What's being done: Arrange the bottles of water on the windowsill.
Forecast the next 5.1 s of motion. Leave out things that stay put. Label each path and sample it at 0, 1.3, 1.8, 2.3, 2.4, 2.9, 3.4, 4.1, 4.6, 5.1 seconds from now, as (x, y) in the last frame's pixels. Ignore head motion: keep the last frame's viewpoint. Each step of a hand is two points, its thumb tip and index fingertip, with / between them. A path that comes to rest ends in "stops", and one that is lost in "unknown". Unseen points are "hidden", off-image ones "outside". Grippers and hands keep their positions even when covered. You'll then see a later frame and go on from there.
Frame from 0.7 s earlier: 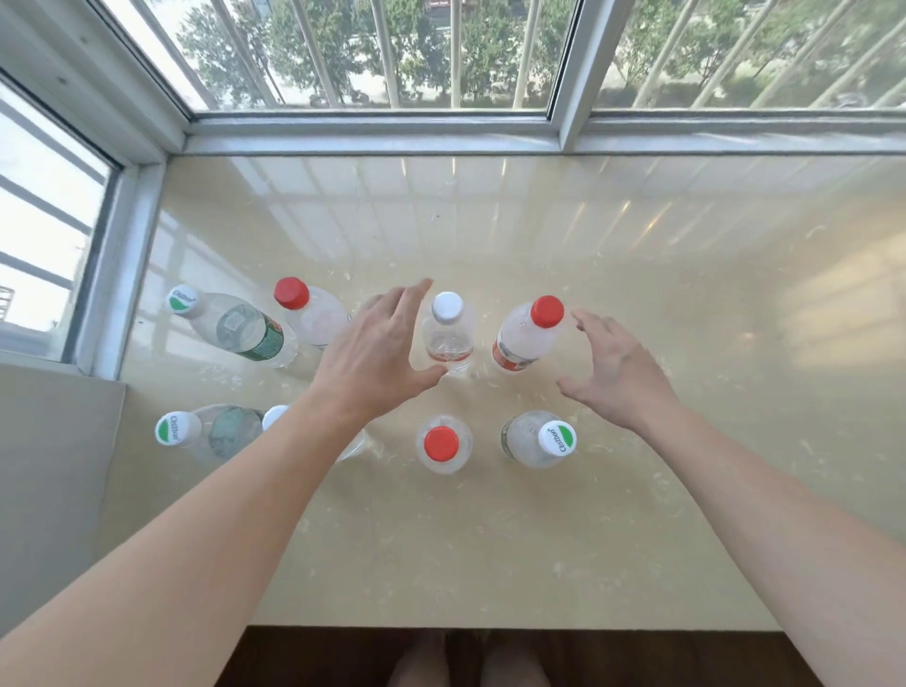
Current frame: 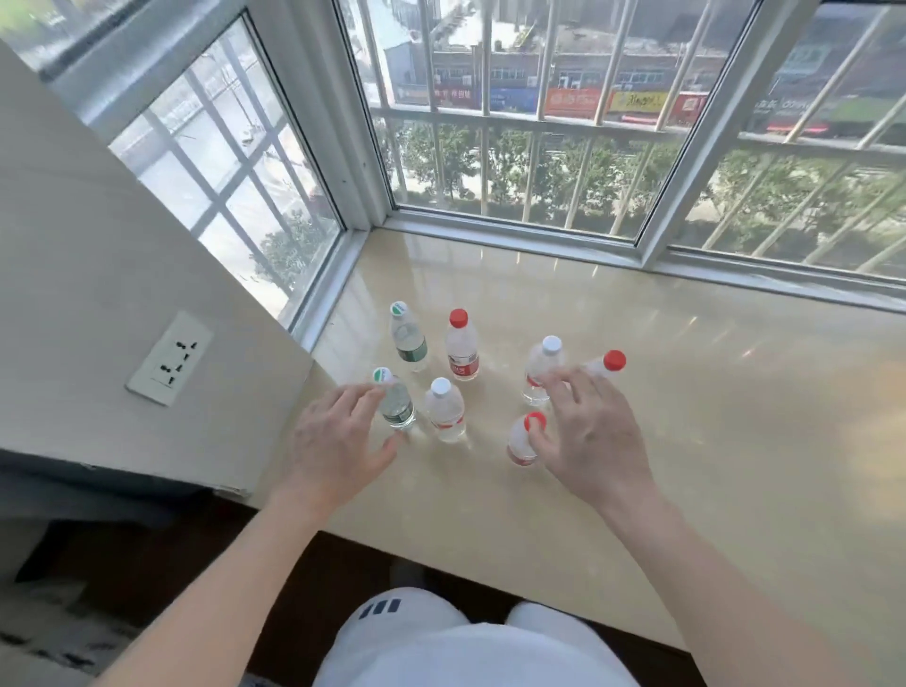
left hand: (392, 439)/(379, 401) (392, 415)/(395, 379) (391, 417)/(393, 381) (390, 418)/(394, 381) (390, 418)/(393, 382) (387, 423)/(391, 385) (349, 387)/(359, 356) (410, 341)/(408, 312) (413, 350)/(411, 319) (414, 353)/(411, 321)
right hand: (540, 424)/(546, 387) (431, 424)/(448, 391) (420, 422)/(449, 400) (421, 430)/(445, 407) (421, 431)/(445, 408) (419, 433)/(443, 407) (472, 392)/(484, 350) (440, 342)/(459, 331) (448, 352)/(462, 333) (448, 356)/(464, 329)

